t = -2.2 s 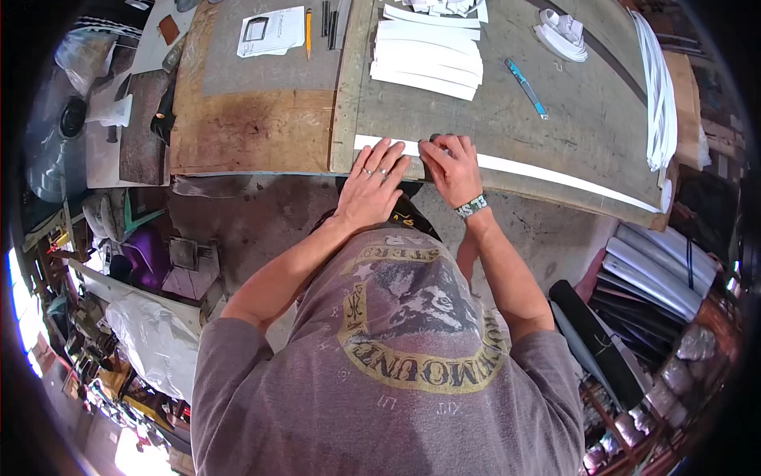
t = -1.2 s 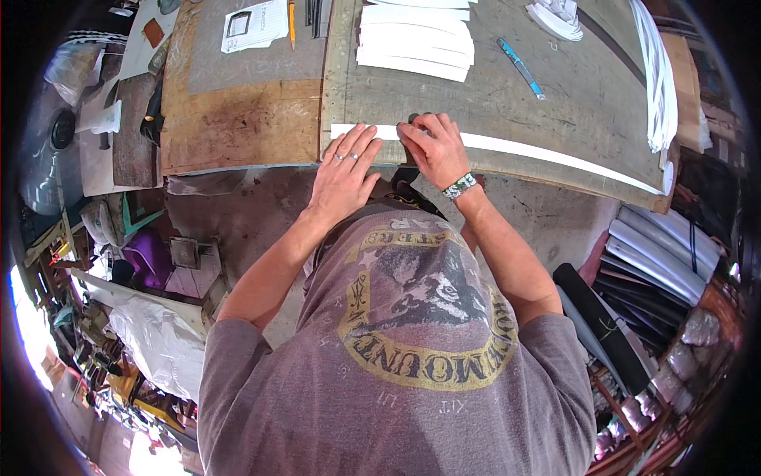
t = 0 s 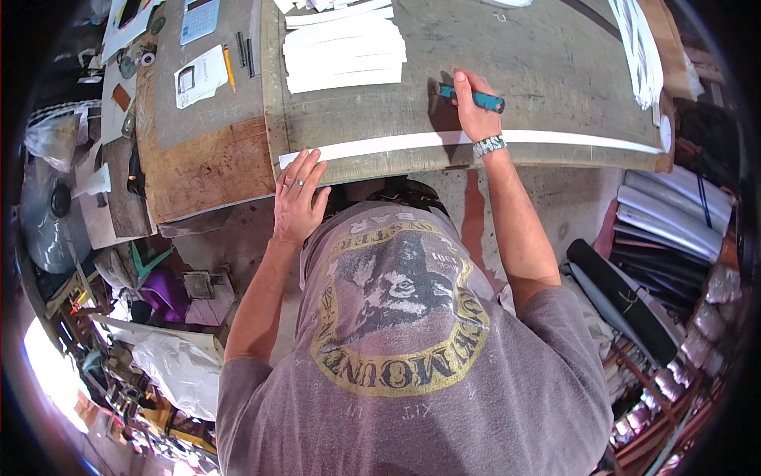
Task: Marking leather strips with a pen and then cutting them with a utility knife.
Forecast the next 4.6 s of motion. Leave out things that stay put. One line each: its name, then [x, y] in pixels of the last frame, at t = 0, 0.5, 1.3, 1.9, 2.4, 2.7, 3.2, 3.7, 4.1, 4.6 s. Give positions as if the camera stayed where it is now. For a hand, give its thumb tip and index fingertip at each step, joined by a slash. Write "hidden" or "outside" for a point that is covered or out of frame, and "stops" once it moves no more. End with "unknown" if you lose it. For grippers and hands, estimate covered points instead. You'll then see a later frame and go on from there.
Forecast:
blue utility knife: [468, 96] [414, 181] [406, 185] [394, 179] [394, 173] [394, 182] [486, 121] [487, 51] stops
short white leather piece: hidden hidden hidden hidden hidden hidden [318, 157] [354, 122] [334, 53] [339, 57]
left hand: [325, 190]/[324, 163] [325, 189]/[323, 163] [326, 188]/[324, 161] [377, 152]/[376, 144] [380, 152]/[379, 145] [381, 152]/[378, 146] [352, 157]/[343, 144] [366, 125]/[367, 107] [295, 63]/[282, 54] [289, 69]/[274, 75]
right hand: [458, 74]/[455, 73] [408, 161]/[403, 150] [401, 161]/[401, 151] [396, 163]/[397, 151] [395, 159]/[396, 151] [397, 164]/[398, 155] [468, 90]/[467, 94] [417, 95]/[425, 84] [380, 52]/[396, 63] [413, 56]/[428, 61]

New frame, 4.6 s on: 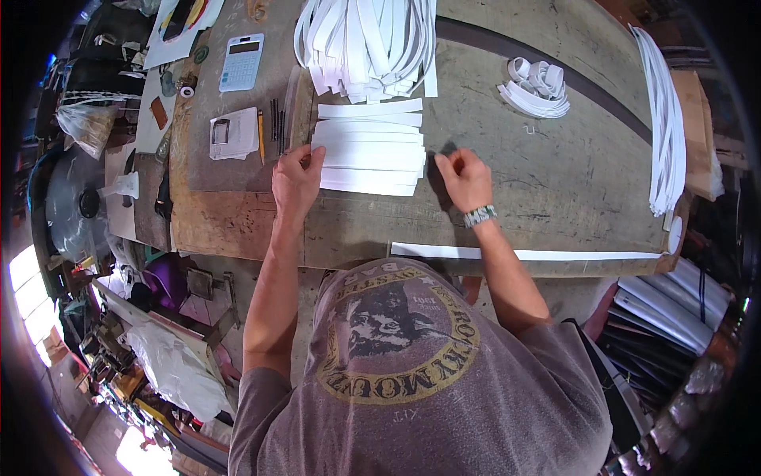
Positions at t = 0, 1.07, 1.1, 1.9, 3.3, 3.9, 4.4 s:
blue utility knife: [466, 272] [466, 272] [466, 272] [466, 272] [472, 174] [465, 222] [457, 268]
long white leather strip: [529, 255] [529, 270] [524, 271] [436, 270] [442, 281] stops
left hand: [321, 149]/[307, 146] [413, 248]/[417, 239] [408, 248]/[412, 238] [354, 272]/[353, 238] [338, 266]/[340, 237] stops
right hand: [439, 161]/[451, 167] [454, 252]/[454, 241] [450, 251]/[450, 241] [386, 248]/[381, 239] [484, 168]/[489, 151] [475, 169]/[478, 175] [462, 225]/[449, 233]

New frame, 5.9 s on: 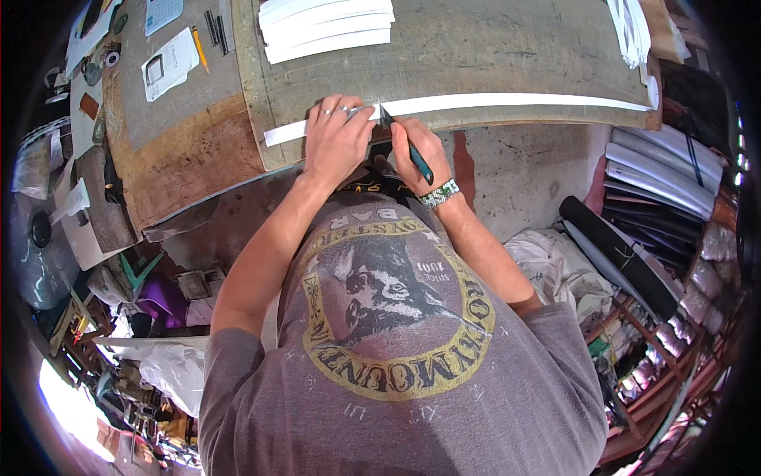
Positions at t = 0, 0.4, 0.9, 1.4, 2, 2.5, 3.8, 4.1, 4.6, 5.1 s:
blue utility knife: [409, 146] [407, 148] [408, 155] [481, 114] [479, 41] stops
long white leather strip: [460, 101] [460, 101] [460, 101] [460, 101] [460, 101] [460, 101] [500, 93] [461, 95] [434, 102] [437, 101]
short white leather piece: hidden hidden hidden [323, 120] [336, 99] [313, 27] hidden hidden hidden hidden
left hand: [365, 124]/[364, 111] [371, 121]/[371, 117] [373, 119]/[372, 115] [348, 127]/[345, 111] [332, 107]/[330, 91] [273, 36]/[255, 27] [345, 123]/[342, 114] [345, 162]/[345, 149] [334, 170]/[332, 137] [328, 167]/[325, 135]
right hand: [396, 130]/[394, 122] [394, 127]/[393, 118] [395, 136]/[394, 125] [464, 82]/[454, 83] [434, 38]/[444, 19] [359, 19]/[385, 25] [397, 113]/[396, 102] [358, 118]/[354, 107] [333, 127]/[326, 117] [330, 128]/[325, 117]

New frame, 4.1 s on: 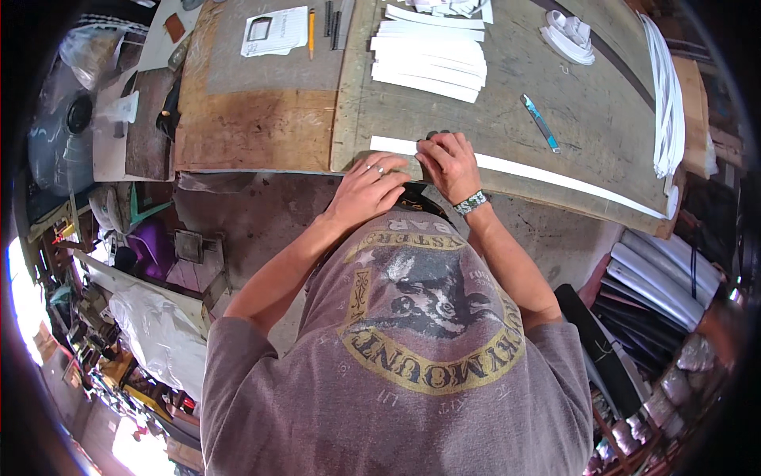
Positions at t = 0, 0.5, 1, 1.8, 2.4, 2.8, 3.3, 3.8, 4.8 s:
blue utility knife: [540, 124] [540, 124] [540, 124] [540, 124] [540, 124] [540, 124] [540, 124] [525, 116] [461, 202]
long white leather strip: [520, 169] [503, 167] [502, 167] [515, 173] [515, 173] [509, 171] [519, 173] [513, 171] [513, 171]
left hand: [400, 190]/[405, 179] [384, 192]/[395, 163] [380, 189]/[390, 159] [367, 180]/[378, 159] [372, 180]/[379, 161] [422, 178]/[430, 163] [431, 161]/[434, 156] stops
right hand: [422, 156]/[423, 146] [399, 156]/[397, 145] [397, 155]/[397, 144] [460, 169]/[460, 159] [457, 173]/[446, 160] [454, 173]/[444, 161] [478, 154]/[476, 142] [528, 125]/[534, 118] [455, 182]/[454, 170]

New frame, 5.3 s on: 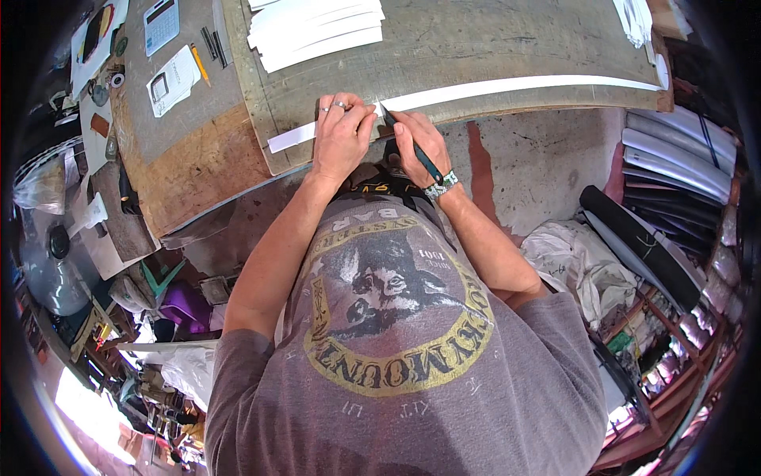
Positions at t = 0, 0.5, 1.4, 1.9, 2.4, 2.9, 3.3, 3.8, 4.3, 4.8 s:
blue utility knife: [414, 145] [407, 144] [412, 147] [465, 31] [458, 34] [458, 34] [458, 34] [455, 26] [453, 18] [463, 8]
long white leather strip: [466, 89] [466, 89] [466, 89] [466, 89] [466, 89] [466, 89] [466, 89] [466, 89] [541, 81] [524, 87]
short white leather piece: hidden hidden [325, 129] [323, 132] [339, 80] [310, 27] [308, 19] [309, 16] hidden hidden
left hand: [372, 117]/[371, 109] [371, 116]/[371, 110] [374, 118]/[374, 113] [357, 128]/[347, 112] [363, 76]/[353, 66] [259, 46]/[250, 57] [255, 45]/[250, 54] [247, 57]/[238, 49] [399, 119]/[390, 94] [383, 124]/[382, 109]
right hand: [398, 127]/[395, 114] [393, 127]/[392, 115] [397, 124]/[394, 115] [454, 38]/[476, 46] [389, 68]/[391, 64] [351, 6]/[369, 14] [359, 7]/[374, 16] [398, 4]/[410, 13] [464, 34]/[465, 24] [442, 112]/[437, 96]

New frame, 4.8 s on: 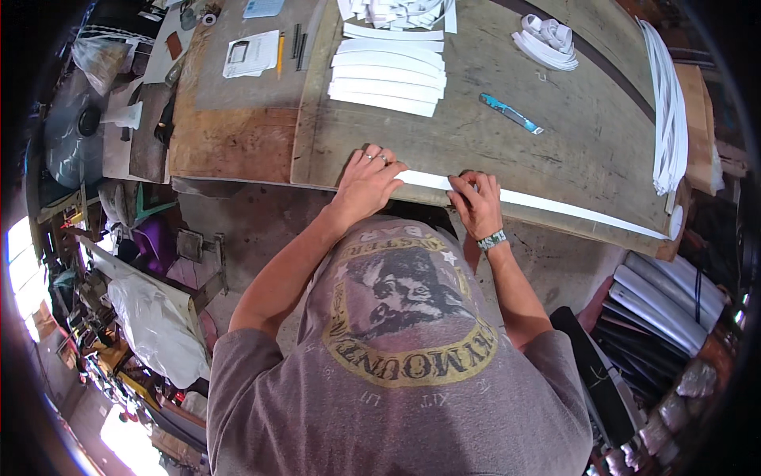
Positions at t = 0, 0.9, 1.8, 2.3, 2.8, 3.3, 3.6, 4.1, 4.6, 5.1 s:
blue utility knife: [511, 114] [511, 114] [511, 114] [511, 114] [511, 114] [496, 112] [503, 118] [475, 181] [413, 208] [412, 209]
long white leather strip: [529, 200] [477, 180] stops
left hand: [397, 184]/[402, 171] [351, 204]/[358, 169] [336, 197]/[347, 168] [344, 199]/[351, 170] [382, 202]/[392, 171] stops
right hand: [450, 194]/[452, 180] [393, 172]/[391, 162] [423, 183]/[417, 170] [419, 190]/[402, 173] [432, 173]/[420, 158] [508, 122]/[509, 112] [491, 124]/[500, 122] [470, 157]/[459, 172] [408, 187]/[410, 174] [409, 187]/[411, 176]

